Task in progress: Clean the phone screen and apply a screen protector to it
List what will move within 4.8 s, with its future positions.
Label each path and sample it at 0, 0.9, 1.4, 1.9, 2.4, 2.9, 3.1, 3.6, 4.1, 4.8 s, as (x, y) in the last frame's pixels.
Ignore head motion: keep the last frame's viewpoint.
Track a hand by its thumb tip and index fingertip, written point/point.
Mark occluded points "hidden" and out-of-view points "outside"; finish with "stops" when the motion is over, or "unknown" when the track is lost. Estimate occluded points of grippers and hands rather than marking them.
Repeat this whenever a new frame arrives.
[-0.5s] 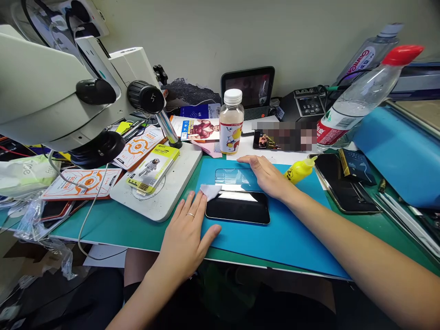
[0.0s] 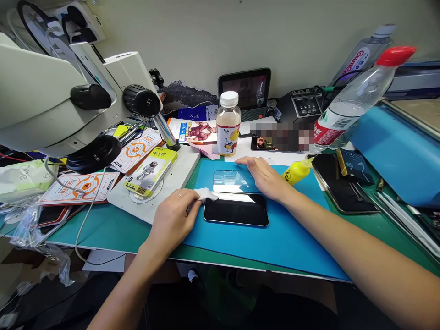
white cleaning cloth: (206, 194) (212, 165) hidden hidden hidden hidden hidden (201, 161) stops
clear glass screen protector: (235, 181) (235, 181) (235, 181) (233, 178) (233, 177) (233, 173) (232, 172) (228, 169) (233, 173) (236, 188)
left hand: (197, 197)/(199, 199) (213, 165)/(220, 159) (223, 183)/(227, 167) (215, 186)/(223, 167) (217, 185)/(227, 162) (220, 176)/(228, 160) (225, 176)/(227, 152) (244, 211)/(248, 153) (251, 211)/(249, 162) (231, 205)/(233, 171)
right hand: (247, 156)/(231, 164) (234, 179)/(238, 168) (239, 176)/(237, 169) (239, 178)/(236, 166) (240, 177)/(239, 167) (238, 175)/(240, 171) (241, 171)/(243, 169) (239, 168)/(245, 175) (244, 170)/(238, 169) (234, 207)/(229, 174)

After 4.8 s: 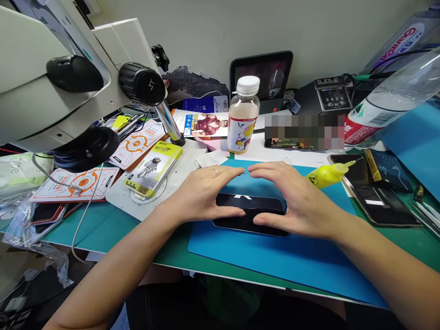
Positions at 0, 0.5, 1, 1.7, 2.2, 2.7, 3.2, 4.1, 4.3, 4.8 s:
clear glass screen protector: (249, 192) (252, 191) (260, 210) (255, 215) (254, 214) (254, 209) (257, 208) stops
left hand: (246, 214)/(249, 173) (227, 213)/(234, 174) (225, 237)/(233, 187) (222, 229)/(225, 195) (221, 226)/(226, 195) (223, 220)/(226, 193) (226, 217)/(229, 190) (226, 217)/(229, 190) (226, 216)/(230, 188) (225, 217)/(232, 185)
right hand: (250, 216)/(245, 178) (259, 206)/(252, 172) (267, 227)/(256, 194) (260, 229)/(250, 202) (262, 228)/(250, 204) (264, 220)/(251, 200) (266, 217)/(252, 198) (272, 223)/(256, 195) (273, 221)/(257, 197) (270, 218)/(257, 196)

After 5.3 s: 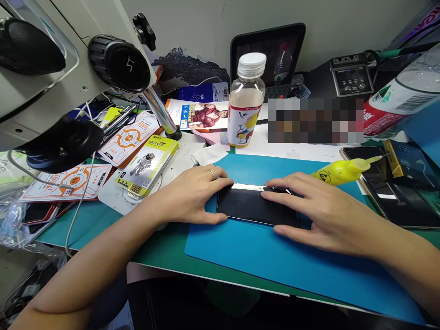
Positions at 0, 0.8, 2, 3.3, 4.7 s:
left hand: (227, 215)/(232, 184) (228, 213)/(233, 185) (231, 215)/(235, 193) (232, 210)/(227, 200) (233, 211)/(225, 198)
right hand: (276, 221)/(261, 196) (275, 223)/(262, 196) (275, 224)/(261, 197) (279, 225)/(260, 193) (285, 222)/(265, 193)

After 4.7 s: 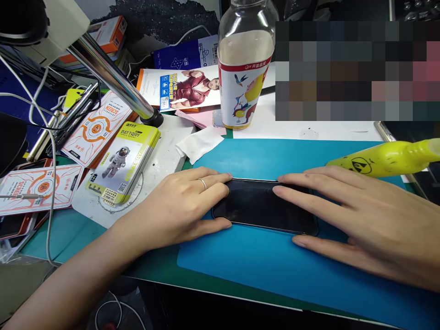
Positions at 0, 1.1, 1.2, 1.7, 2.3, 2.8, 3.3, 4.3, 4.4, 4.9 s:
left hand: (232, 216)/(221, 200) (231, 219)/(227, 195) (230, 219)/(229, 190) (227, 218)/(230, 189) (230, 217)/(226, 194) (228, 215)/(218, 203) stops
right hand: (300, 226)/(274, 191) (297, 224)/(271, 193) (297, 223)/(271, 194) (297, 224)/(272, 195) (298, 225)/(273, 194) (303, 225)/(275, 193) (308, 224)/(276, 191) (308, 230)/(282, 182) (307, 231)/(282, 182) (309, 231)/(281, 185)

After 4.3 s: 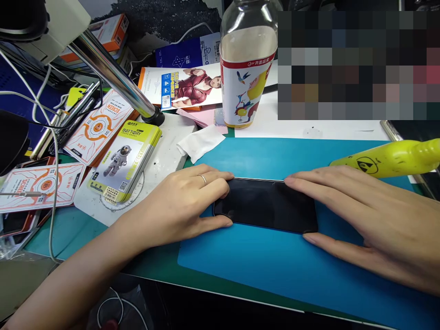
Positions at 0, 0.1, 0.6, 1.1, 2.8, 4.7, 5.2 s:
left hand: (232, 215)/(219, 203) (232, 215)/(219, 203) (232, 216)/(220, 203) (229, 215)/(221, 199) (232, 213)/(223, 198) (231, 212)/(229, 191) (232, 212)/(234, 188)

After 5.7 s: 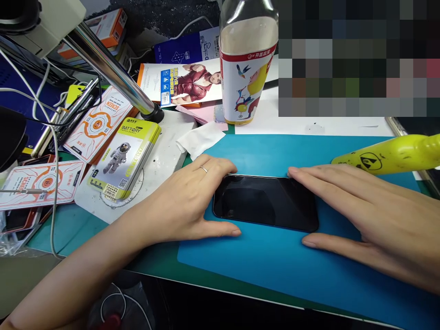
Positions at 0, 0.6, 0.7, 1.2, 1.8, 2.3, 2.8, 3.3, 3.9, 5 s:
left hand: (242, 228)/(241, 176) (234, 217)/(233, 179) (234, 218)/(233, 179) (228, 211)/(230, 183) (228, 211)/(225, 189) (229, 212)/(221, 195) (228, 212)/(219, 196) (229, 212)/(221, 196) (229, 210)/(220, 196) (234, 220)/(230, 188)
right hand: (307, 233)/(289, 171) (306, 233)/(290, 167) (306, 233)/(289, 166) (308, 232)/(289, 170) (309, 227)/(285, 176) (308, 225)/(283, 177) (308, 227)/(282, 174) (308, 226)/(282, 176) (307, 227)/(281, 180) (303, 227)/(277, 179)

